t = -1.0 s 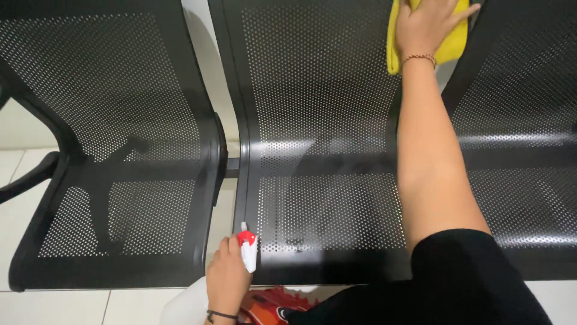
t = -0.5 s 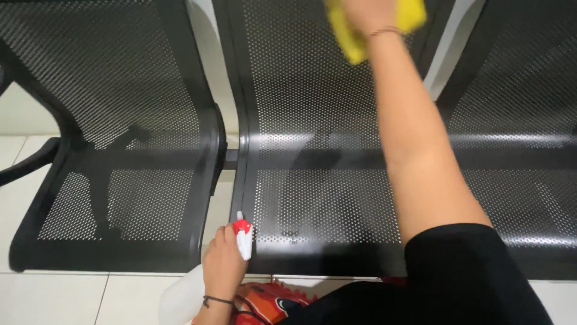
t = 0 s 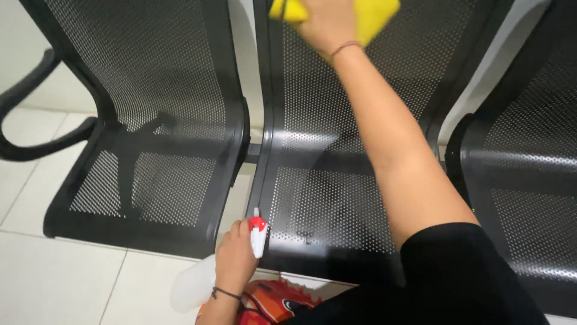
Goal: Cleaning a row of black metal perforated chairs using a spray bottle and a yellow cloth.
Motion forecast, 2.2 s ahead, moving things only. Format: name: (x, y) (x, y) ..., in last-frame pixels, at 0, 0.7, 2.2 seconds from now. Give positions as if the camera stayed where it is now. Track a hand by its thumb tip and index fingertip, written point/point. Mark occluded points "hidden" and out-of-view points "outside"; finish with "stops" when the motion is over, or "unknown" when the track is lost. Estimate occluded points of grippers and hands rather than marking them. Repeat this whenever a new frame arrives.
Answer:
yellow cloth: (338, 18) (311, 186) (458, 171)
white spray bottle with red nozzle: (219, 267) (219, 266) (239, 253)
left hand: (249, 243)/(246, 221) (246, 244)/(243, 226) (267, 236)/(263, 216)
right hand: (288, 29)/(280, 8) (287, 213)/(272, 194) (423, 168)/(434, 146)

